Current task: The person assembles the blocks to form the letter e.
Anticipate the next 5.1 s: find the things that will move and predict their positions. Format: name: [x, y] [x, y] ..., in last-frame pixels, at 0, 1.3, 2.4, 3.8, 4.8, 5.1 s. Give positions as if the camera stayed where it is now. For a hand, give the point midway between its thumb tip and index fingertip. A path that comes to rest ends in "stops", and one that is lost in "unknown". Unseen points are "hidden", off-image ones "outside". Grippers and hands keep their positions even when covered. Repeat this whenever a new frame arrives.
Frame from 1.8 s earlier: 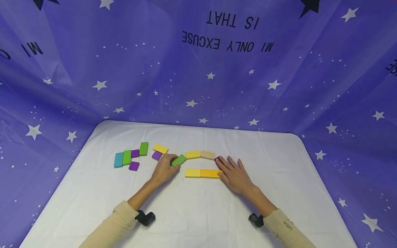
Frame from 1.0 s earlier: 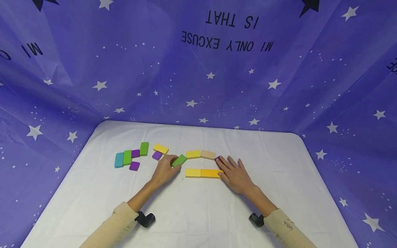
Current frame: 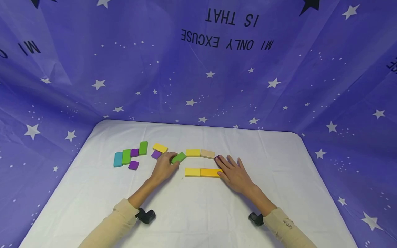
yellow rectangular block: [160, 147] [160, 148] [167, 156] [172, 170] stops
left hand: [177, 159] [158, 147] [165, 157] [170, 172] stops

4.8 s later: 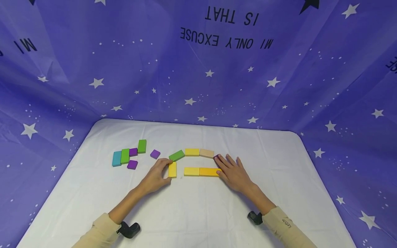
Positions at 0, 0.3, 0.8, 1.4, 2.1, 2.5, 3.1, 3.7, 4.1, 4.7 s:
purple square block: [155, 154] [155, 154] [155, 154] [155, 153] [168, 157] [176, 165] [180, 169] [180, 170] stops
left hand: [170, 171] [171, 170] [155, 156] [152, 155] [165, 159] [173, 166] [177, 170] stops

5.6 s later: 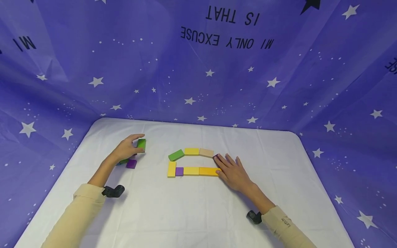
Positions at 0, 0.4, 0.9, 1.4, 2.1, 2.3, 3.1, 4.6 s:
green rectangular block: [141, 145] [141, 145] [143, 146] [151, 148] [164, 169] [168, 176] [174, 186] [175, 186]
left hand: [142, 143] [139, 145] [139, 145] [148, 149] [161, 171] [166, 178] [172, 189] [172, 189]

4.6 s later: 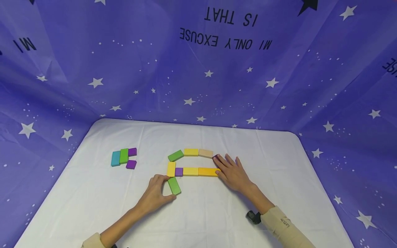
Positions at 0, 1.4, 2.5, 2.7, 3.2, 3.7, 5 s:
blue rectangular block: [115, 158] [115, 158] [115, 158] [115, 157] [115, 156] [149, 164] [189, 199]
left hand: [171, 189] [120, 160] [111, 159] [111, 159] [112, 158] [144, 166] [187, 198]

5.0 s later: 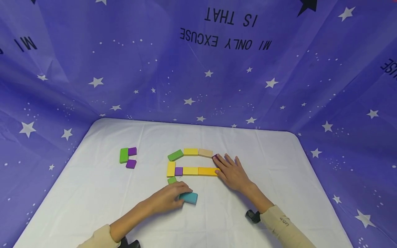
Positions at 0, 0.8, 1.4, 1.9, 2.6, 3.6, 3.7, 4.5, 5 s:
left hand: [187, 198] [183, 197] [180, 196] [181, 197] [180, 198] [143, 161] [134, 157] [119, 156] [117, 159]

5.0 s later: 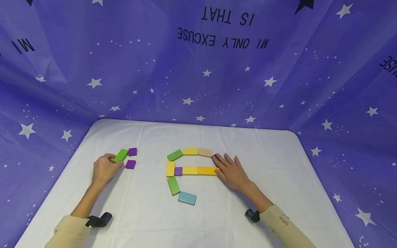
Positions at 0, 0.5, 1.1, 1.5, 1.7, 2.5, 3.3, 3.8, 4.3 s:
green rectangular block: [120, 156] [139, 153] [181, 177] [196, 193] [200, 197] [204, 201] stops
left hand: [116, 159] [133, 158] [175, 182] [191, 196] [195, 200] [200, 203] stops

